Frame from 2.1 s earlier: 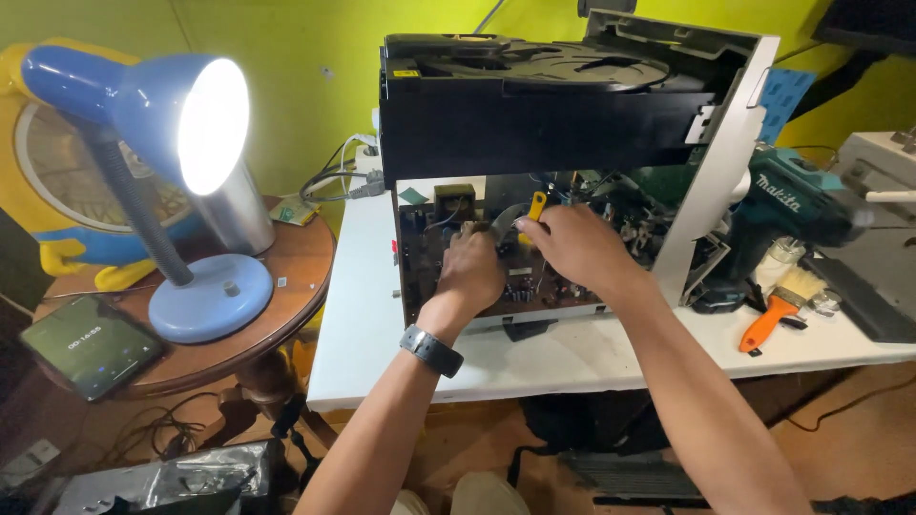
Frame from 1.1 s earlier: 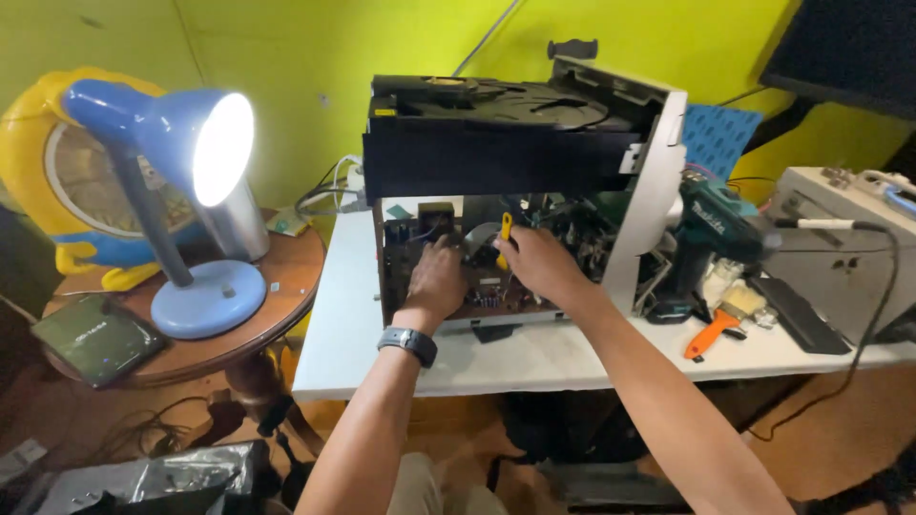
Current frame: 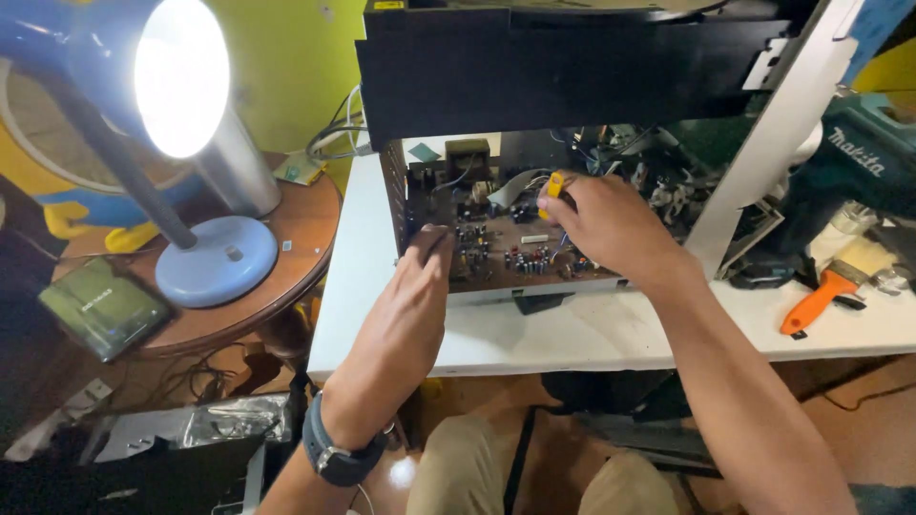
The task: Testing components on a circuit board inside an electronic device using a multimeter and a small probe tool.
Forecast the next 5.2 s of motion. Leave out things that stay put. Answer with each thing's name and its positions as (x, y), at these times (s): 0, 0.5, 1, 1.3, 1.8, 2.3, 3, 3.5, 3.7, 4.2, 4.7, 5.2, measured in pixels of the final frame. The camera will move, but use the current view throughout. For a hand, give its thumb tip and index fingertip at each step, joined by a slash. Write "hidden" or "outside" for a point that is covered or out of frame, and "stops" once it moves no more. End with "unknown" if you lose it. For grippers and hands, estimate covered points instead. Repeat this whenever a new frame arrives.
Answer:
small yellow-handled brush: (551, 195) (581, 183) (530, 177) (557, 144) (537, 150) (532, 161) (565, 170) (532, 173) (524, 181) (516, 182) (539, 170) (541, 158)
left hand: (425, 289)/(450, 240) (424, 302)/(436, 269) (537, 257)/(523, 232) (546, 253)/(521, 230) (536, 254)/(515, 232) (541, 255)/(519, 232) (535, 251)/(517, 231) (529, 259)/(519, 233) (530, 258)/(518, 233) (530, 260)/(518, 233) (536, 259)/(524, 230) (547, 259)/(528, 235)
right hand: (530, 201)/(556, 218) (558, 190)/(574, 204) (526, 181)/(540, 166) (566, 164)/(573, 161) (545, 178)/(558, 174) (538, 183)/(549, 171) (569, 188)/(579, 174) (547, 190)/(558, 188) (524, 195)/(532, 194) (514, 195)/(514, 197) (535, 184)/(542, 187) (542, 178)/(555, 180)

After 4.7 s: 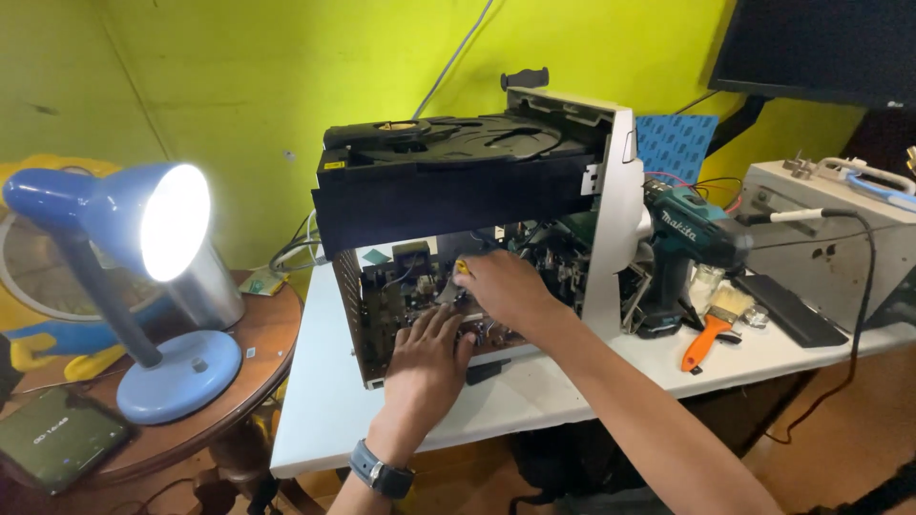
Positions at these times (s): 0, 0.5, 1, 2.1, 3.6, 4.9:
small yellow-handled brush: (464, 267) (461, 259) (536, 242) (512, 276) (517, 260) (519, 265)
right hand: (462, 279)/(469, 280) (465, 273)/(477, 273) (530, 248)/(533, 242) (497, 274)/(505, 281) (506, 264)/(520, 249) (513, 259)/(527, 270)

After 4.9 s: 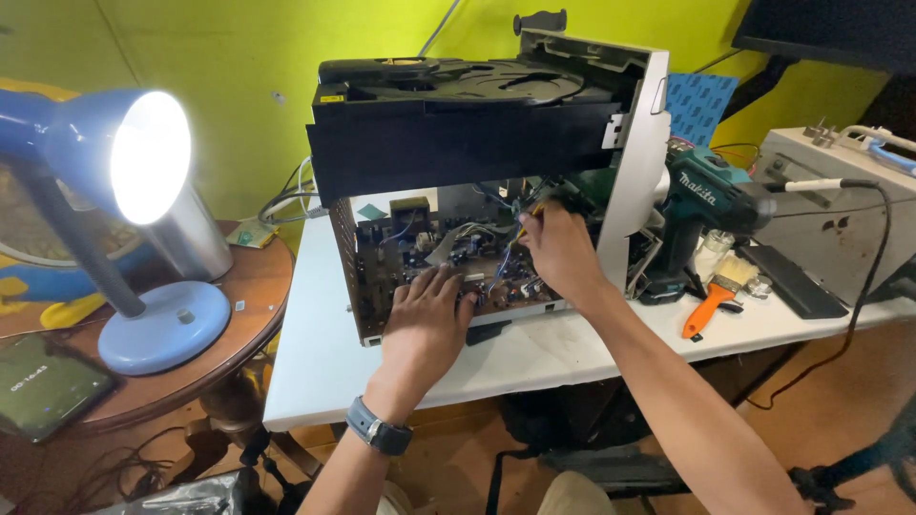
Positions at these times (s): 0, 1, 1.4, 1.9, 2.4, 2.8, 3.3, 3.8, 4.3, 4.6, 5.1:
small yellow-handled brush: (528, 223) (532, 219) (525, 234) (552, 242) (668, 302) (633, 300) (625, 318) stops
left hand: (476, 297)/(460, 280) (477, 296)/(461, 278) (478, 295)/(462, 278) (470, 295)/(455, 272) (429, 267)/(434, 252) (460, 259)/(459, 248) (459, 261)/(459, 249) (457, 267)/(460, 254) (459, 265)/(464, 259) stops
right hand: (519, 218)/(533, 232) (529, 224)/(537, 228) (525, 233)/(529, 233) (554, 239)/(548, 232) (672, 268)/(695, 239) (650, 274)/(668, 265) (570, 305)/(567, 284) (483, 264)/(469, 249) (478, 265)/(471, 245) stops

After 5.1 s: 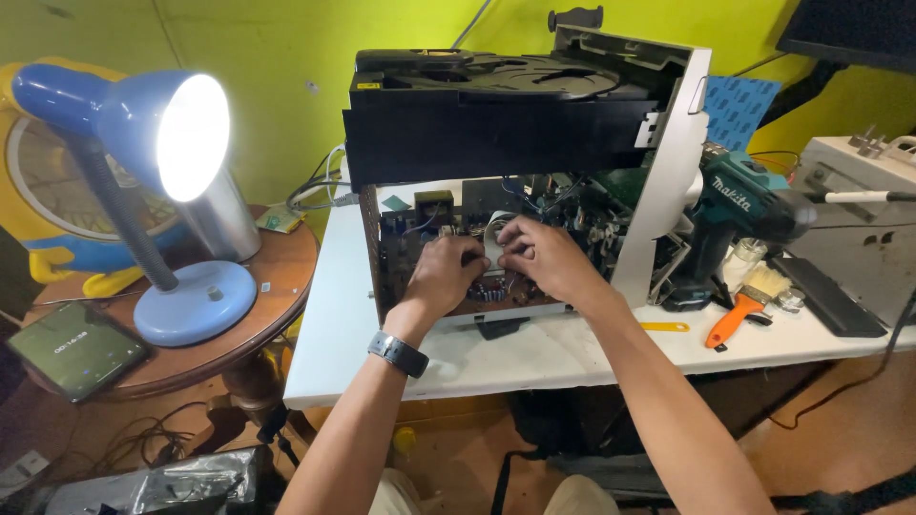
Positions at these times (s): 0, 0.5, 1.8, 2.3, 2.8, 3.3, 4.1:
white ribbon cable: (492, 243) (492, 244) (494, 243) (495, 240) (486, 238) (507, 214) hidden
left hand: (482, 263)/(487, 259) (479, 261)/(483, 258) (479, 265)/(484, 264) (482, 262)/(478, 265) (480, 268)/(476, 269) (484, 262)/(478, 263) (492, 296)/(495, 298)
right hand: (499, 261)/(498, 242) (497, 267)/(496, 242) (496, 271)/(502, 246) (493, 269)/(498, 229) (496, 273)/(498, 249) (506, 266)/(508, 253) (549, 258)/(552, 234)

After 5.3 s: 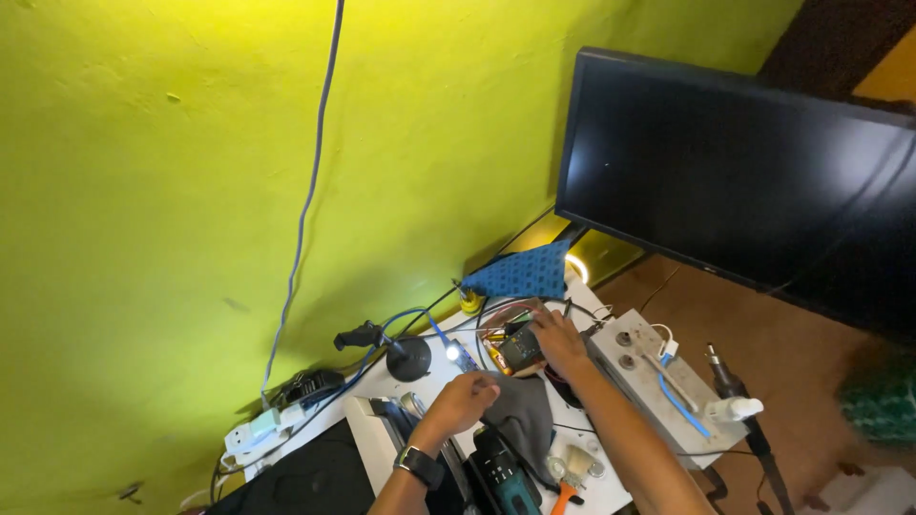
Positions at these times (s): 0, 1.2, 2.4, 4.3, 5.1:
teal digital multimeter: (524, 348) (512, 276) (601, 246) hidden outside
red and black test leads: (512, 312) (554, 327) (548, 367) outside outside
left hand: (492, 392)/(493, 389) (500, 388)/(468, 341) (483, 313)/(518, 265) outside outside
right hand: (545, 343)/(533, 326) (541, 296)/(542, 243) (653, 303)/(673, 217) unknown

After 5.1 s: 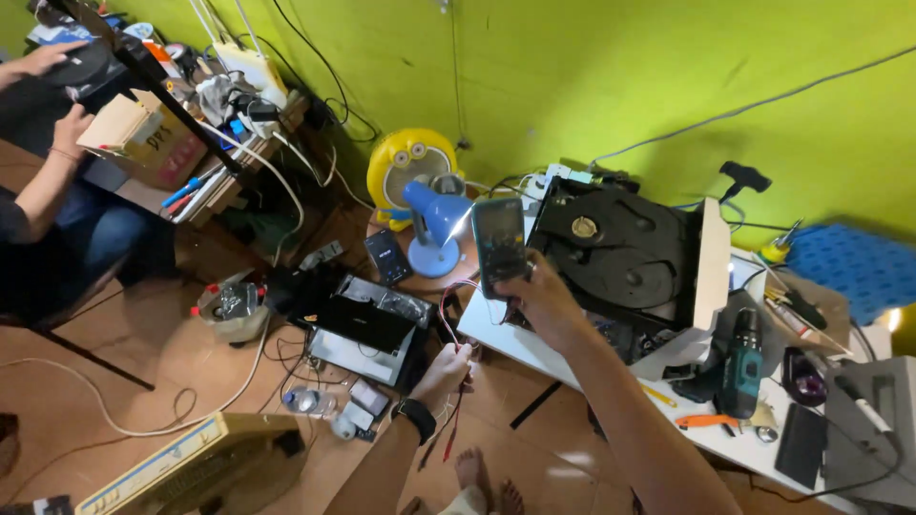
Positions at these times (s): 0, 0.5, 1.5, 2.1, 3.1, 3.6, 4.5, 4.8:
teal digital multimeter: (501, 248) (485, 328) (497, 314) (486, 336) (504, 331) (488, 323) stops
red and black test leads: (455, 358) (467, 370) (462, 357) (463, 380) (476, 376) (480, 363) stops
left hand: (468, 344)/(469, 356) (458, 323)/(476, 335) (480, 295)/(487, 321) (486, 313)/(493, 316) (488, 315)/(495, 321) (485, 378)/(489, 375) (487, 322)/(479, 286) (493, 302)/(496, 288)
right hand: (491, 283)/(498, 253) (484, 355)/(496, 321) (490, 336)/(511, 315) (489, 350)/(500, 326) (500, 350)/(505, 331) (482, 331)/(486, 312) (484, 327)/(502, 308) (484, 326)/(510, 306)

